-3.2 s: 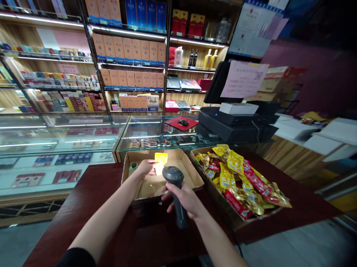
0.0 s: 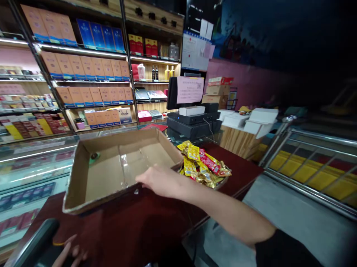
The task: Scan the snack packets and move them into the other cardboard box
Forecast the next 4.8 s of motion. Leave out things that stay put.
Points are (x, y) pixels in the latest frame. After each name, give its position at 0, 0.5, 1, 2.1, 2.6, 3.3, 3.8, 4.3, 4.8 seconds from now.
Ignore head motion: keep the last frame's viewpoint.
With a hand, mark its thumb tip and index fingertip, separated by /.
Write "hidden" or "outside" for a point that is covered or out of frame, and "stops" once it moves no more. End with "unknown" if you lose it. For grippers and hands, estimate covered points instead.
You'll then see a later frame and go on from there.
gray barcode scanner: hidden hidden (154, 164) (145, 158) (70, 220) (80, 219) (74, 220) (65, 222) (78, 213)
shallow taped cardboard box: (124, 167) (246, 136) hidden (235, 153) (235, 153) (235, 153) (239, 158) (196, 169) (190, 167)
cardboard box full of snacks: (202, 168) (202, 168) (202, 168) (195, 172) (148, 185) (133, 179) (129, 183) stops
right hand: (145, 183)/(145, 185) (238, 150)/(236, 147) unknown

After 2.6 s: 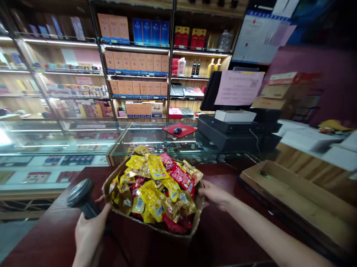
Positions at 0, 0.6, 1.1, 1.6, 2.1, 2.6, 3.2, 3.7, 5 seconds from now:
gray barcode scanner: (84, 198) (93, 199) (86, 199) (78, 200) (87, 197) (145, 239) (159, 221) (158, 218) (142, 233)
shallow taped cardboard box: (301, 204) (301, 204) (306, 207) (222, 198) (213, 193) (214, 203) stops
cardboard box full of snacks: (155, 193) (145, 177) (138, 182) stops
yellow snack packet: hidden hidden hidden hidden hidden hidden hidden (144, 162) (146, 182)
right hand: (200, 197)/(191, 185) (175, 170)/(171, 165) (284, 211)/(282, 206) (195, 198)/(190, 194) (187, 186)/(191, 175) (127, 253)/(134, 239) (146, 226)/(149, 229) (145, 225)/(153, 214) (130, 244)/(131, 252)

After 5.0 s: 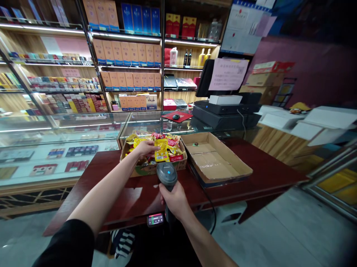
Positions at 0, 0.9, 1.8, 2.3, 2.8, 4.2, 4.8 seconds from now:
gray barcode scanner: (167, 178) (165, 177) hidden hidden (222, 144) (168, 143) (170, 146)
yellow snack packet: (161, 151) (161, 151) (161, 150) (162, 150) (196, 146) (214, 159) (214, 159)
left hand: (162, 149)/(159, 147) (162, 150)/(159, 148) (162, 149)/(159, 148) (165, 148)/(161, 147) (201, 144)/(196, 144) (153, 145)/(146, 141) (154, 145)/(150, 141)

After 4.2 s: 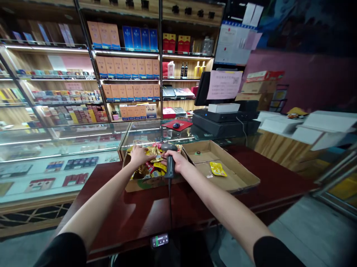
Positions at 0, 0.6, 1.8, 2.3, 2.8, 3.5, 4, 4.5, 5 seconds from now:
gray barcode scanner: (170, 154) (172, 157) (172, 195) (171, 194) (171, 195) (193, 167) (237, 161) (193, 154) (168, 159)
gold snack packet: (156, 154) (158, 156) (163, 166) (163, 166) (162, 166) (173, 164) (209, 161) (207, 171) (207, 171)
left hand: (154, 156)/(147, 151) (156, 156)/(151, 152) (163, 169)/(160, 162) (163, 170)/(160, 162) (164, 169)/(160, 164) (180, 167)/(173, 159) (218, 160)/(211, 158) (155, 148)/(149, 145) (144, 147)/(139, 147)
right hand: (165, 156)/(165, 154) (167, 162)/(165, 157) (163, 201)/(166, 201) (162, 201)/(165, 201) (164, 201)/(166, 203) (185, 170)/(184, 166) (229, 162)/(229, 160) (188, 158)/(186, 155) (162, 162)/(162, 159)

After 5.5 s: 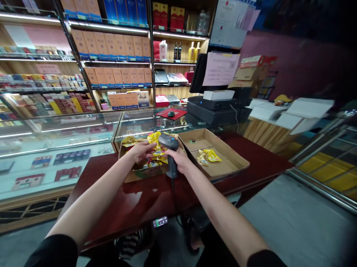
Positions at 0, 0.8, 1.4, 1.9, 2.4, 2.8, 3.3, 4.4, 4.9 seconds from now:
gray barcode scanner: (170, 148) (167, 170) (173, 170) (173, 173) (173, 174) (172, 175) (172, 174) (228, 146) (231, 147)
yellow snack packet: (156, 142) (159, 144) (160, 143) (162, 147) (162, 147) (162, 148) (162, 149) (209, 143) (217, 154)
left hand: (158, 144)/(156, 145) (160, 145)/(157, 144) (162, 144)/(158, 144) (164, 148)/(161, 146) (164, 148)/(161, 146) (163, 147)/(161, 146) (163, 147)/(161, 146) (209, 143)/(205, 143) (209, 142)/(204, 140)
right hand: (164, 152)/(163, 149) (159, 177)/(162, 175) (164, 176)/(167, 177) (165, 181)/(168, 180) (165, 182)/(168, 181) (163, 181)/(167, 182) (162, 182)/(167, 182) (221, 147)/(220, 144) (225, 149)/(224, 148)

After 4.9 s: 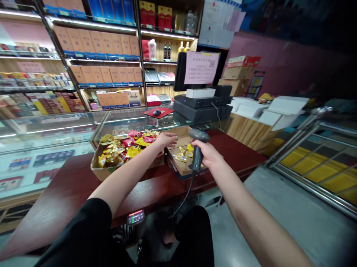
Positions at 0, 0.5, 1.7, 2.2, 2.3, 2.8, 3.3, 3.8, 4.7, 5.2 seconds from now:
gray barcode scanner: (198, 142) (145, 147) (139, 143) (142, 144) (144, 145) (137, 169) (136, 169) (138, 170) (138, 171) (151, 146)
yellow snack packet: (185, 149) (194, 160) stops
yellow snack packet: hidden (131, 153) (128, 148) (131, 149) (133, 147) (135, 146) (134, 147) (134, 146) (134, 146) (132, 148)
left hand: (181, 138)/(178, 136) (129, 143)/(130, 142) (130, 145)/(130, 143) (133, 146)/(133, 143) (133, 144)/(133, 142) (137, 144)/(135, 143) (136, 144)/(134, 142) (136, 143)/(134, 142) (136, 143)/(134, 142) (133, 146)/(132, 144)
right hand: (192, 143)/(192, 143) (139, 150)/(139, 149) (134, 147)/(133, 144) (137, 148)/(137, 146) (138, 149)/(138, 146) (126, 175)/(132, 174) (124, 175)/(131, 174) (126, 176)/(133, 175) (126, 178)/(133, 176) (144, 148)/(144, 145)

